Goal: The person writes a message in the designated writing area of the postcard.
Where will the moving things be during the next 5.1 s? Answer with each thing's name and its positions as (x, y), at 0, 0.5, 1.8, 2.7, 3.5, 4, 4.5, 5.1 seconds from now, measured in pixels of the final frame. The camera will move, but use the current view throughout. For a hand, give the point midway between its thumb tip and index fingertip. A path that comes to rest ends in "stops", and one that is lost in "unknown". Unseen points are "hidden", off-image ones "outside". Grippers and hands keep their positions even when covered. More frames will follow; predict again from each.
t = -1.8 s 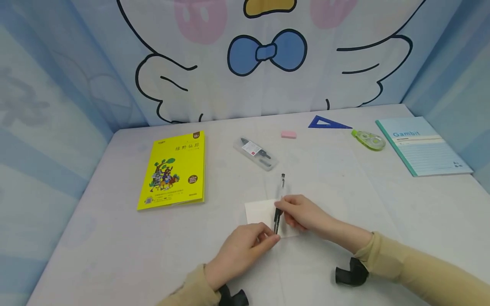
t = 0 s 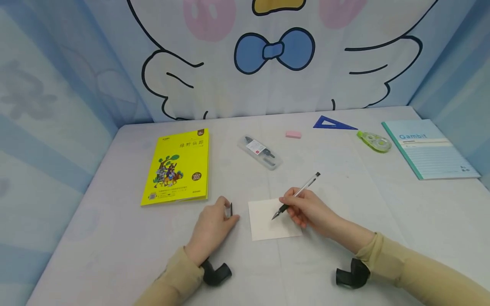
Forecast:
clear gel pen with black grip: (297, 195) (297, 193) (280, 189) (278, 194) (283, 194) (285, 193) stops
left hand: (236, 213) (245, 210) (255, 220) stops

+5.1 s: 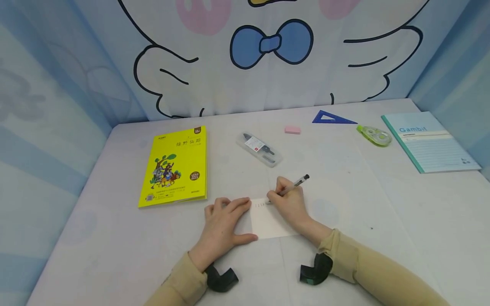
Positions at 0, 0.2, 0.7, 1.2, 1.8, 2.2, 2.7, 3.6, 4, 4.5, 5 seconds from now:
clear gel pen with black grip: (288, 190) (288, 190) (292, 188) (294, 188) (297, 187) (299, 186) (300, 186) (305, 186) (311, 185) (310, 187) (303, 184)
right hand: (277, 195) (277, 194) (280, 193) (283, 193) (285, 192) (287, 191) (289, 192) (294, 192) (297, 190) (298, 192) (285, 187)

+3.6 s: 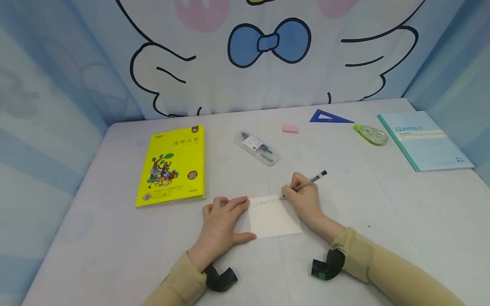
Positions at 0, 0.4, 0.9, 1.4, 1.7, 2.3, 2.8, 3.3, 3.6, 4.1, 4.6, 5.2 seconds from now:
clear gel pen with black grip: (303, 185) (309, 184) (308, 186) (301, 183) (279, 192) (278, 196) (280, 195) (283, 193) (284, 193) (288, 192) stops
right hand: (292, 191) (295, 189) (296, 190) (283, 186) (265, 196) (265, 199) (269, 199) (270, 198) (272, 198) (274, 195) (276, 195) (279, 195)

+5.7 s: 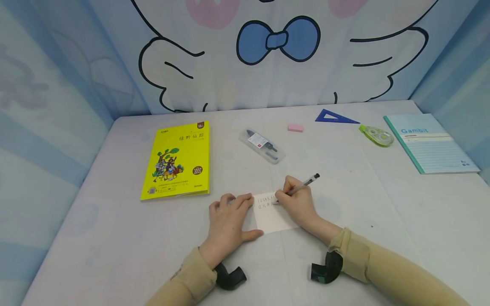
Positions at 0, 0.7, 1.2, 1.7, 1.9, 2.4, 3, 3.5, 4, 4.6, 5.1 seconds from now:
clear gel pen with black grip: (296, 190) (301, 187) (305, 186) (304, 187) (307, 185) (310, 186) (309, 186) (313, 185) (315, 185) (299, 193) (285, 198)
right hand: (284, 194) (288, 192) (292, 191) (292, 191) (295, 192) (296, 190) (297, 192) (300, 190) (302, 190) (283, 196) (270, 202)

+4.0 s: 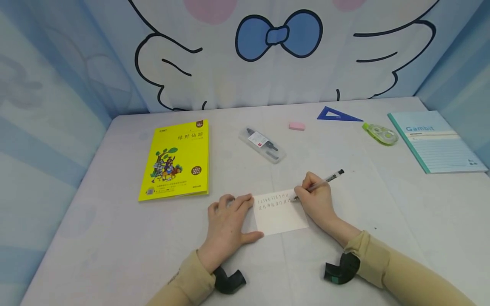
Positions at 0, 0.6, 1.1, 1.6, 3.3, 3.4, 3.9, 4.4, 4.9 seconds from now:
clear gel pen with black grip: (317, 186) (300, 194) (285, 200) (286, 200) (295, 196) (295, 196) (298, 195) (299, 195) (304, 194)
right hand: (303, 191) (284, 198) (270, 204) (273, 204) (283, 201) (283, 202) (286, 200) (289, 200) (291, 198)

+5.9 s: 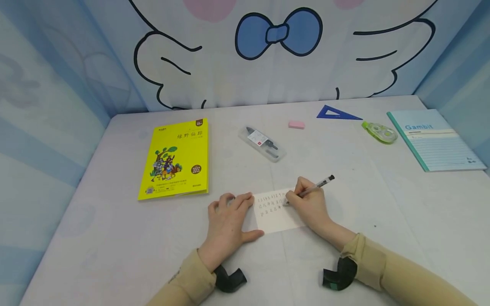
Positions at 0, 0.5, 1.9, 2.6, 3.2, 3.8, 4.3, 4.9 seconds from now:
clear gel pen with black grip: (309, 191) (309, 191) (321, 190) (320, 190) (314, 194) (290, 206) (291, 205) (295, 202)
right hand: (295, 197) (296, 197) (306, 194) (308, 195) (296, 197) (274, 208) (276, 209) (281, 207)

